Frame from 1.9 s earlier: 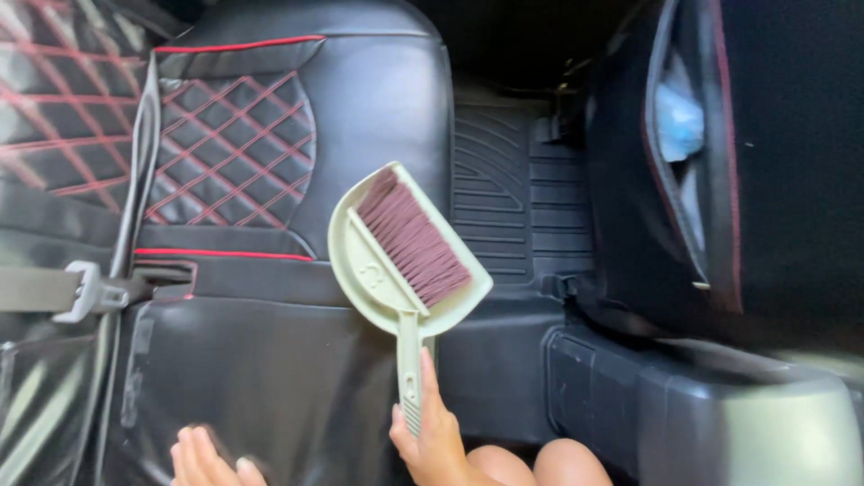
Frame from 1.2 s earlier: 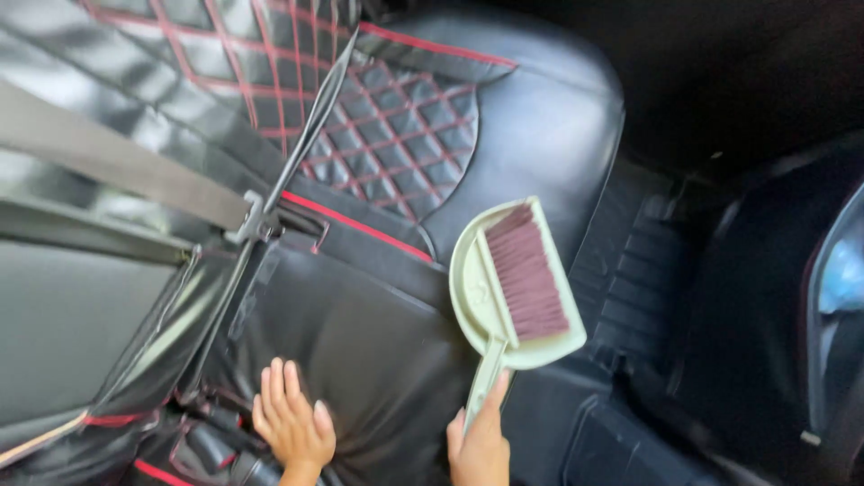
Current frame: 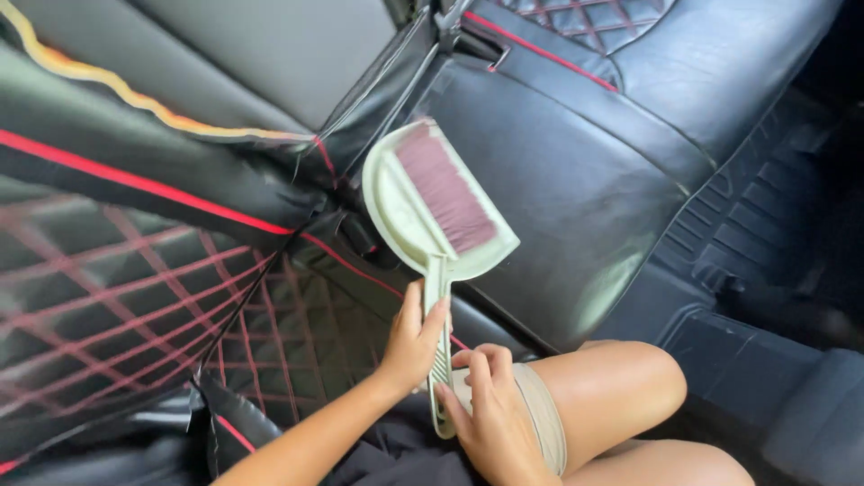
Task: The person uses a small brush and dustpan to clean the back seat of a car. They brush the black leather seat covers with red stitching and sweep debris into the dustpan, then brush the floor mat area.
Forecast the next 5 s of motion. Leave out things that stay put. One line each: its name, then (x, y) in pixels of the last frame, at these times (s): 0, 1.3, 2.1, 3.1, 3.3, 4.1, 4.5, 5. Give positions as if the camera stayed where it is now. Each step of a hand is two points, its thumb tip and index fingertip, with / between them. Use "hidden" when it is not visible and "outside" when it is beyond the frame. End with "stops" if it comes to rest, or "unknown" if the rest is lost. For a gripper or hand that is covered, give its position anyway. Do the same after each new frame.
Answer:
pale green dustpan: (432, 227) (429, 242) (460, 221) (436, 219) (418, 219) (378, 248) (396, 268) (398, 262)
small hand brush with maroon bristles: (432, 219) (444, 232) (489, 219) (546, 260) (541, 260) (466, 250) (469, 201) (496, 234)
left hand: (442, 302)/(442, 302) (445, 338)/(431, 302) (460, 331)/(476, 340) (440, 328)/(440, 334) (427, 328)/(423, 337) (387, 333)/(397, 361) (385, 345)/(404, 379) (388, 339)/(404, 374)
right hand: (438, 391)/(454, 363) (431, 287)/(475, 242) (471, 273)/(514, 249) (491, 291)/(495, 318) (473, 294)/(483, 299) (461, 340)/(507, 293) (492, 304)/(530, 235) (551, 332)/(537, 281)

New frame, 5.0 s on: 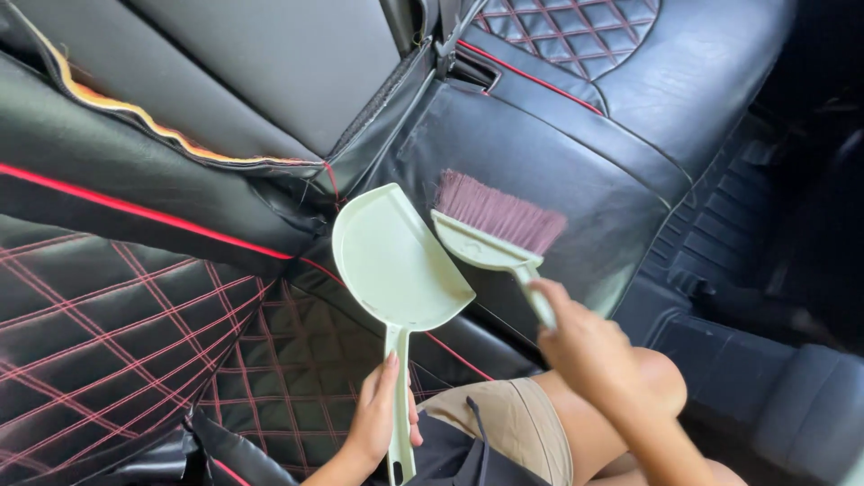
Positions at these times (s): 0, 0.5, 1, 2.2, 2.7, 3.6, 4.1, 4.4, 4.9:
pale green dustpan: (397, 275) (399, 265) (394, 258) (392, 255) (403, 253) (399, 266) (392, 259) (394, 259) (395, 249)
small hand brush with maroon bristles: (494, 243) (641, 85) (480, 192) (543, 213) (429, 266) (565, 161) (530, 108) (440, 151) (437, 78)
left hand: (392, 353)/(409, 388) (391, 345)/(406, 382) (386, 337)/(404, 371) (376, 333)/(392, 367) (379, 327)/(389, 365) (381, 339)/(394, 371) (374, 330)/(387, 363) (372, 333)/(388, 366) (372, 320)/(391, 354)
right hand: (554, 336)/(535, 287) (675, 166)/(672, 156) (571, 263)/(538, 221) (556, 342)/(556, 302) (481, 388)/(476, 350) (590, 234)/(596, 249) (583, 200)/(595, 223) (472, 224)/(468, 194) (515, 215)/(508, 156)

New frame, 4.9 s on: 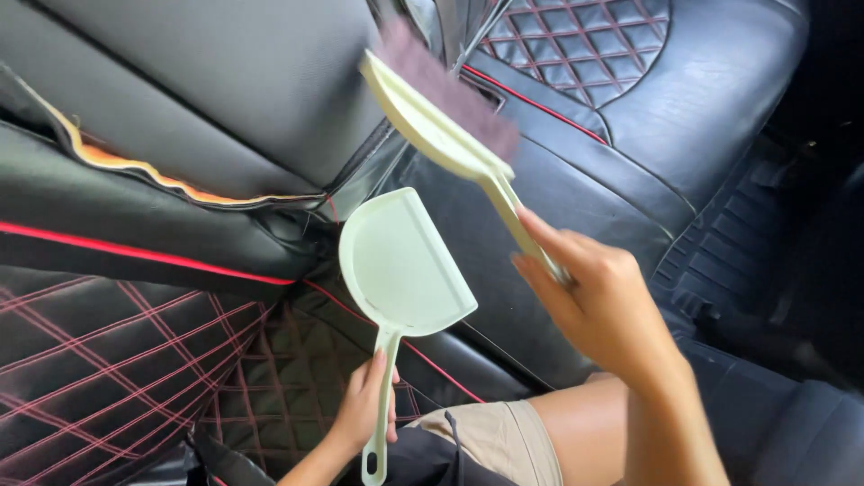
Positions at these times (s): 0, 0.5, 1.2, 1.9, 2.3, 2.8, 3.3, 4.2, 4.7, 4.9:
pale green dustpan: (402, 278) (402, 277) (407, 273) (406, 274) (406, 274) (407, 270) (404, 265) (412, 259) stops
small hand brush with maroon bristles: (448, 132) (436, 202) (383, 138) (494, 206) (671, 217) (574, 234) (490, 260) (683, 284) (540, 248) (694, 271)
left hand: (379, 350)/(398, 384) (381, 340)/(397, 373) (378, 342)/(407, 373) (380, 344)/(405, 373) (380, 344)/(403, 376) (378, 341)/(399, 370) (380, 334)/(401, 364) (382, 327)/(401, 357) (386, 323)/(405, 356) (379, 327)/(395, 355)
right hand: (524, 267)/(517, 210) (514, 298)/(501, 256) (493, 290)/(465, 221) (512, 291)/(513, 257) (665, 309)/(675, 284) (606, 369)/(611, 325) (543, 382)/(539, 335) (682, 401)/(664, 367) (575, 378)/(569, 332) (672, 346)/(654, 335)

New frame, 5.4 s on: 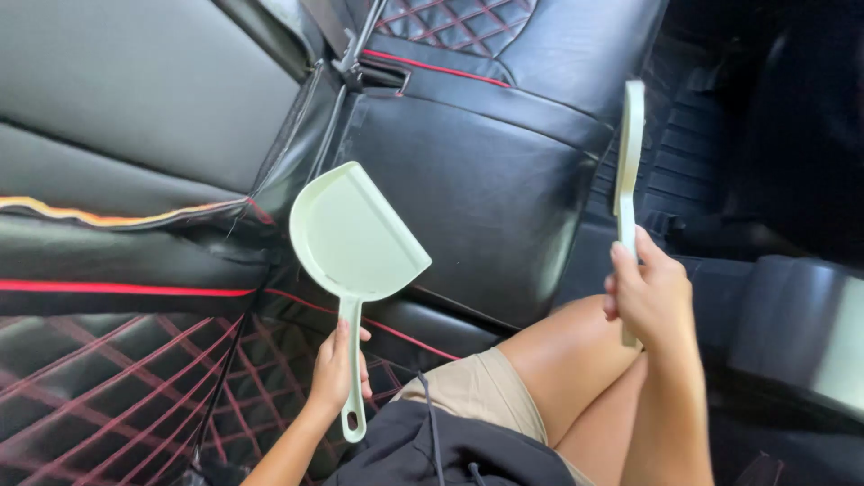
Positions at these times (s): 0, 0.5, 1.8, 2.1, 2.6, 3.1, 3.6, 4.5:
pale green dustpan: (355, 250) (348, 246) (323, 309) (324, 307) (319, 303) (320, 310) (322, 310) (311, 305)
small hand brush with maroon bristles: (629, 165) (429, 198) (318, 265) (318, 250) (457, 188) (480, 216) (342, 305) (146, 283)
left hand: (339, 320)/(369, 340) (334, 316)/(365, 336) (307, 381)/(345, 404) (309, 377)/(349, 401) (308, 375)/(345, 401) (310, 376)/(348, 401) (319, 376)/(356, 398) (317, 365)/(356, 382)
right hand: (617, 248)/(606, 246) (497, 293)/(485, 253) (414, 295)/(391, 278) (393, 305)/(379, 278) (467, 294)/(473, 279) (529, 325)/(524, 282) (451, 396)/(424, 348) (324, 324)/(272, 299)

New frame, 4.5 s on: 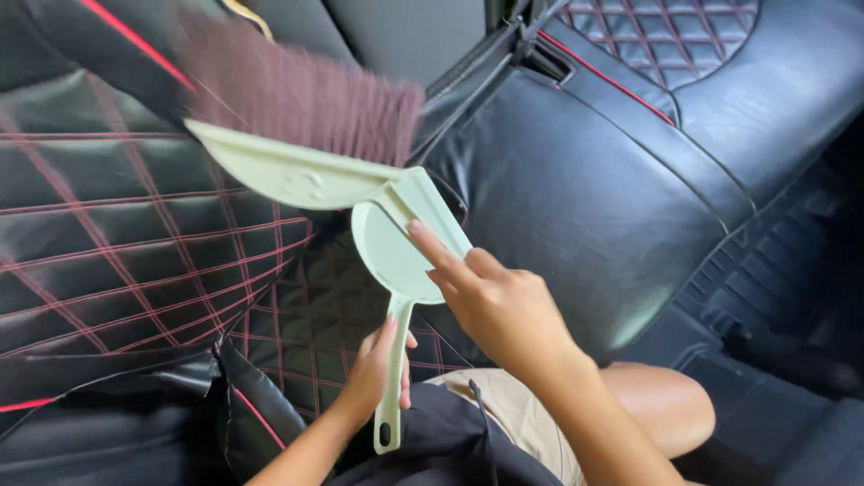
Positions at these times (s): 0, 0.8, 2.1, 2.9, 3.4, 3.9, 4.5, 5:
pale green dustpan: (406, 254) (410, 254) (402, 228) (425, 227) (441, 208) (439, 205) (433, 221) (418, 243)
small hand brush with maroon bristles: (317, 162) (444, 218) (248, 25) (445, 127) outside outside outside (360, 208)
left hand: (391, 313)/(415, 345) (386, 314)/(405, 346) (372, 324)/(401, 345) (397, 312)/(419, 334) (410, 299)/(436, 324) (403, 300)/(434, 325) (402, 315)/(427, 336) (383, 325)/(416, 346)
right hand: (448, 278)/(425, 232) (513, 295)/(497, 251) (437, 194)/(401, 127) (551, 229)/(536, 180) (525, 106)/(526, 30) (610, 137)/(610, 41) (641, 157)/(639, 53) (499, 300)/(463, 242)

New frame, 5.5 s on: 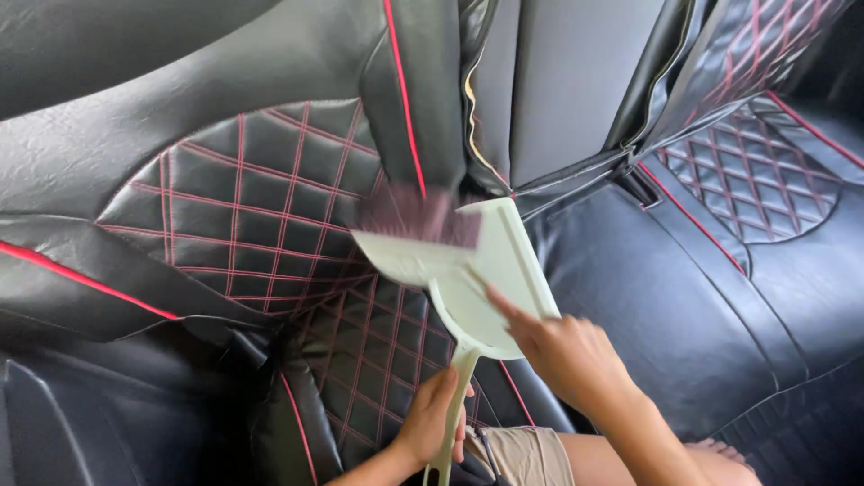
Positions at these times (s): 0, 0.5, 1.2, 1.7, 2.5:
pale green dustpan: (491, 294) (465, 314) stops
small hand brush with maroon bristles: (421, 254) (368, 138) (297, 154) (279, 70) (244, 336)
left hand: (450, 373)/(470, 401) (435, 375)/(458, 405) (436, 367)/(458, 397) (436, 367)/(457, 397) (444, 374)/(451, 410)
right hand: (517, 336)/(496, 285) (508, 285)/(497, 229) (449, 277)/(422, 228) (439, 236)/(416, 191) (386, 387)/(313, 343)

